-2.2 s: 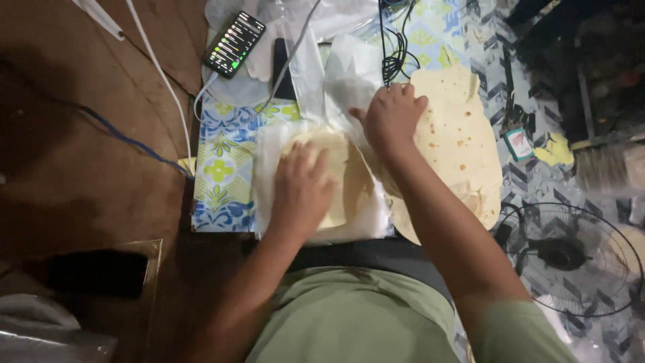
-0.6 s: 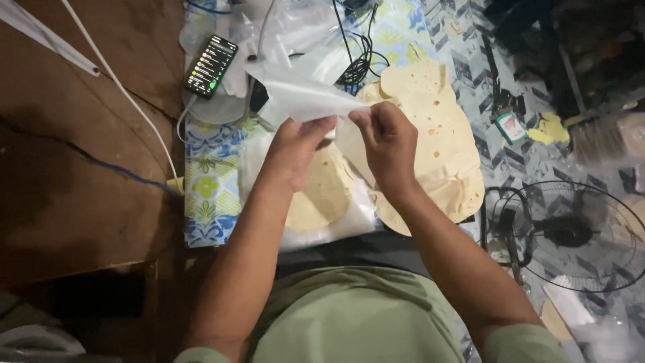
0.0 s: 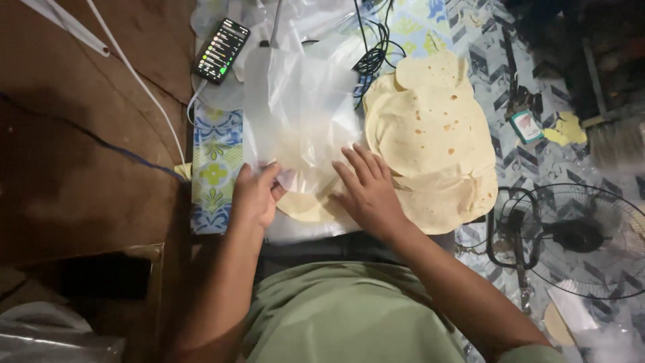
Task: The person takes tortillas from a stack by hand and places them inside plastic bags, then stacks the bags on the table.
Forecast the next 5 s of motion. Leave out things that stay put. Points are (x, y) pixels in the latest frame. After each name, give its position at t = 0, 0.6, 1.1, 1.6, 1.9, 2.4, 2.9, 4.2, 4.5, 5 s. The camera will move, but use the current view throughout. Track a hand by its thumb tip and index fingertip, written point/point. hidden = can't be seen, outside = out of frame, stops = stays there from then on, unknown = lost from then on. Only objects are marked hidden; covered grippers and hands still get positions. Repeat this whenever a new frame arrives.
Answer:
translucent plastic sheet: (300, 126) (313, 145) (309, 175) (310, 173) (309, 179) (319, 179) (319, 179) hidden hidden hidden
round tortilla with brown spots: (428, 131) (428, 131) (428, 131) (428, 131) (428, 131) (429, 129) (457, 96) (322, 173) stops
translucent plastic sheet: hidden hidden hidden hidden hidden hidden hidden (375, 226) (391, 190) (352, 178)
left hand: (279, 162)/(266, 159) (272, 187)/(266, 187) (268, 217)/(269, 219) (269, 218)/(268, 222) (267, 222)/(269, 228) (333, 181)/(328, 160) (340, 184)/(330, 135) (284, 172)/(279, 165) (283, 167)/(264, 157) (320, 189)/(313, 188)
right hand: (329, 196)/(333, 161) (352, 181)/(342, 177) (354, 214)/(350, 207) (296, 221)/(287, 179) (339, 200)/(329, 180) (412, 182)/(418, 170) (496, 111)/(499, 103) (362, 165)/(371, 151) (428, 140)/(392, 151) (379, 164)/(379, 164)

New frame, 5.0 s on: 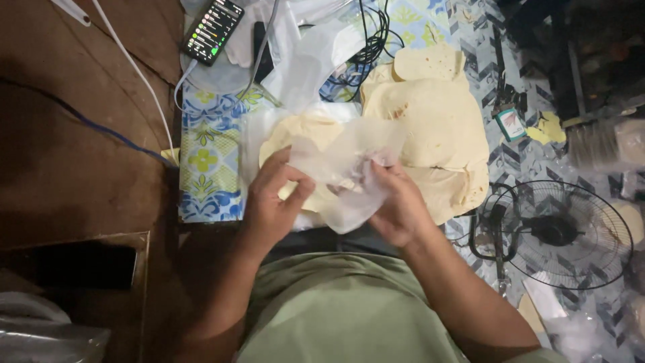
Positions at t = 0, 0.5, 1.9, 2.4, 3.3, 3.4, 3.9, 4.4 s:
translucent plastic sheet: (348, 173) (314, 153) (310, 172) stops
round tortilla with a brown scorch mark: (423, 125) (423, 125) (423, 125) (423, 125) (430, 128) (432, 126) (426, 129) (567, 91)
left hand: (315, 183)/(307, 182) (281, 161)/(257, 148) (285, 161)/(282, 135) (305, 216)/(285, 150) (376, 179)/(371, 154) (377, 180)/(375, 151) (376, 180)/(376, 153) (368, 174)/(374, 149)
right hand: (375, 161)/(374, 161) (392, 134)/(373, 134) (296, 195)/(299, 151) (320, 174)/(320, 150) (390, 148)/(396, 147) (396, 139)/(404, 136) (396, 141)/(397, 132) (580, 104)/(585, 111)

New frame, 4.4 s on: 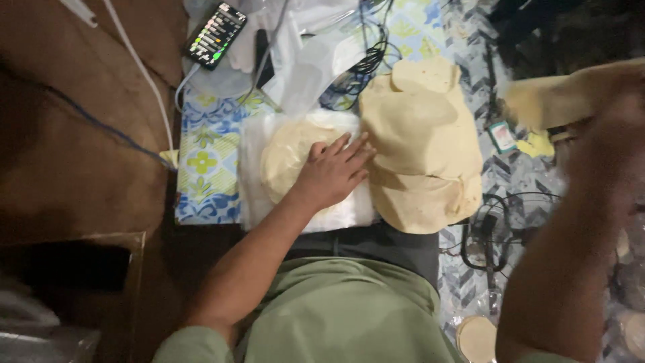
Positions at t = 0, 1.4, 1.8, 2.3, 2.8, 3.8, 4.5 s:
round tortilla with a brown scorch mark: (564, 96) (307, 166) stops
bunch of translucent plastic sheets: (310, 71) (304, 64) (332, 45) (328, 122) (336, 91) (318, 66) (298, 63)
translucent plastic sheet: hidden hidden hidden hidden (402, 112) (425, 104) (303, 134)
left hand: (365, 173)/(372, 148) (328, 178)/(314, 161) (314, 92)/(292, 67) (342, 112)/(333, 115) (316, 81)/(310, 95) (311, 66)/(282, 47) (269, 135)/(254, 120)
right hand: (577, 109)/(581, 116) (322, 74)/(320, 76) (363, 67)/(375, 72) (328, 145)/(342, 134) (454, 84)/(443, 90) (475, 100)/(493, 61) (356, 116)/(387, 90)

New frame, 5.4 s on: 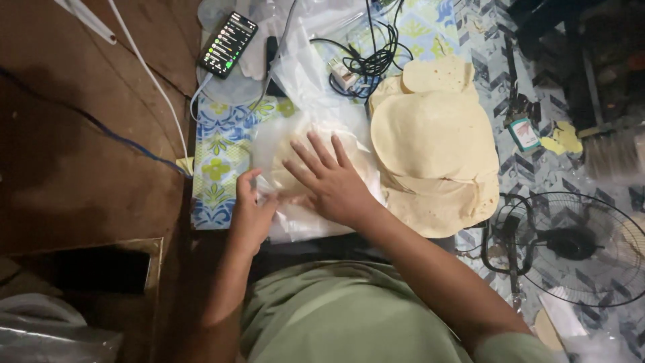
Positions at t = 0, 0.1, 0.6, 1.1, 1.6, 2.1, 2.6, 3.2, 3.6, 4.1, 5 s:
plain pale round tortilla: (425, 136) (425, 136) (425, 136) (425, 136) (431, 134) (434, 139) (435, 135) (439, 133) (443, 134) (445, 130) (440, 135)
left hand: (276, 194)/(260, 170) (276, 195)/(261, 172) (274, 196)/(270, 178) (347, 208)/(336, 169) (360, 216)/(344, 173) (336, 216)/(321, 187) (351, 202)/(355, 178) (403, 162)/(389, 158) (403, 158)/(392, 158) (402, 158)/(396, 158) (398, 155)/(407, 137)
right hand: (294, 200)/(289, 161) (296, 207)/(294, 167) (363, 230)/(362, 215) (398, 178)/(402, 167) (391, 171)/(397, 165) (393, 171)/(398, 166) (404, 159)/(404, 155) (409, 164)/(411, 149) (410, 164)/(412, 150) (412, 162)/(417, 150) (412, 156)/(421, 143)

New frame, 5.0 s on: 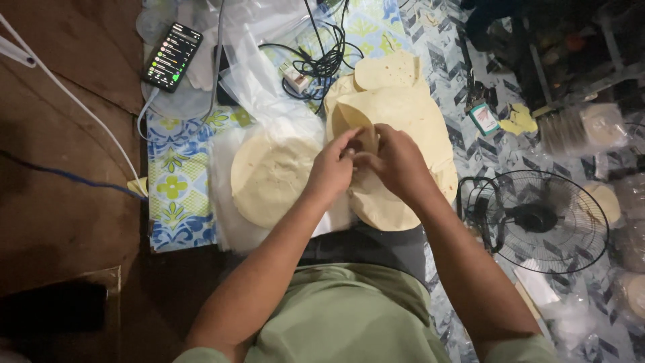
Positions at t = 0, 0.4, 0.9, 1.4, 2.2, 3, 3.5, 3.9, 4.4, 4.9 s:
plain pale round tortilla: (381, 128) (443, 107) (434, 110) (334, 168) (269, 171) (264, 161) (269, 172) (286, 169) (293, 171) (300, 174)
translucent plastic sheet: hidden (455, 117) (473, 179) (383, 226) (309, 232) (262, 228) (275, 242) (285, 246) (300, 243) (320, 243)
left hand: (353, 151)/(361, 132) (355, 155)/(357, 136) (326, 136)/(357, 149) (287, 178)/(283, 150) (230, 190)/(232, 175) (240, 193)/(238, 181) (243, 179)/(246, 164) (264, 201)/(266, 177) (271, 206)/(278, 182) (286, 213)/(297, 192)
right hand: (368, 150)/(377, 136) (482, 79)/(479, 82) (482, 117)/(489, 90) (381, 178)/(383, 156) (286, 192)/(280, 170) (251, 203)/(254, 198) (258, 215)/(258, 214) (267, 192)/(271, 193) (292, 183)/(291, 190) (313, 190)/(310, 194)

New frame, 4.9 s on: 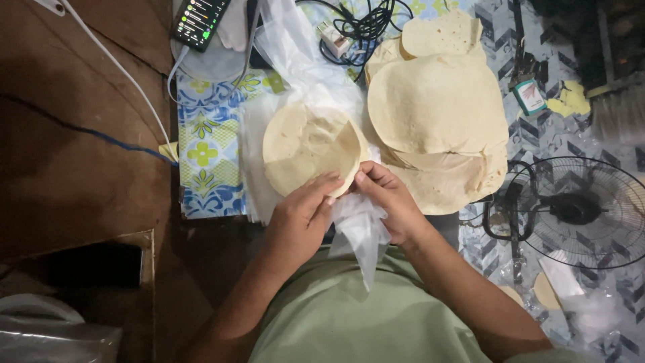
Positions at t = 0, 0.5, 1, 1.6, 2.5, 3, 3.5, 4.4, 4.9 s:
plain pale round tortilla: (349, 158) (352, 161) (347, 167) (351, 167) (351, 166) (346, 165) (349, 158) (335, 169) (336, 168)
translucent plastic sheet: (361, 232) (353, 240) (342, 248) (342, 253) (342, 246) (346, 241) (336, 250) (356, 239) (344, 247)
left hand: (331, 199)/(345, 178) (339, 194)/(337, 181) (324, 190)/(327, 190) (327, 191)/(334, 193) (324, 183)/(321, 178) (322, 179)/(325, 176) (336, 184)/(333, 175) (308, 160)/(307, 148) (312, 167)/(314, 173)
right hand: (358, 175)/(353, 179) (338, 192)/(338, 178) (326, 204)/(333, 183) (330, 200)/(338, 188) (338, 185)/(339, 184) (345, 186)/(350, 188) (330, 197)/(339, 184) (359, 178)/(359, 180) (347, 181)/(349, 183)

